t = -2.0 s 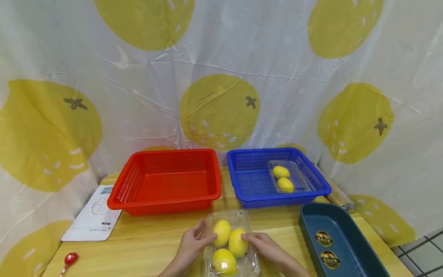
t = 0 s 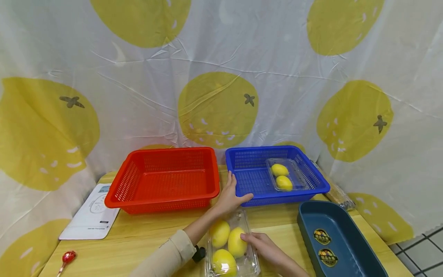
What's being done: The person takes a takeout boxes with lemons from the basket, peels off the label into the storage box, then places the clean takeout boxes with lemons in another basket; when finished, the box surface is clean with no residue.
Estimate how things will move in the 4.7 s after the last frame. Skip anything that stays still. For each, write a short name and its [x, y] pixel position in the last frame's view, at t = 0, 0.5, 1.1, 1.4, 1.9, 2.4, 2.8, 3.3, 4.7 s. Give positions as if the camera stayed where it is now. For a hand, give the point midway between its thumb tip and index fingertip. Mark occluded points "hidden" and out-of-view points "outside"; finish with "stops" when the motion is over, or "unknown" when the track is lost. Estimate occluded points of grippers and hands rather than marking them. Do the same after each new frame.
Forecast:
clear plastic box with three lemons: [231, 244] [242, 250] [260, 248] [269, 234] [273, 192] [269, 172] [259, 166] [255, 172] [253, 181]
right hand: [237, 239] [248, 247] [268, 244] [275, 227] [281, 190] [279, 167] [264, 161] [263, 166] [260, 176]

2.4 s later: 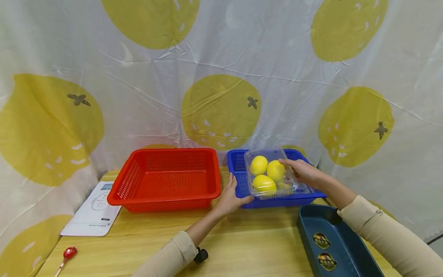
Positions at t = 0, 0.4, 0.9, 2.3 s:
clear plastic box with three lemons: [271, 174] [260, 168] [257, 174] [254, 183]
right hand: [280, 169] [265, 164] [264, 168] [261, 178]

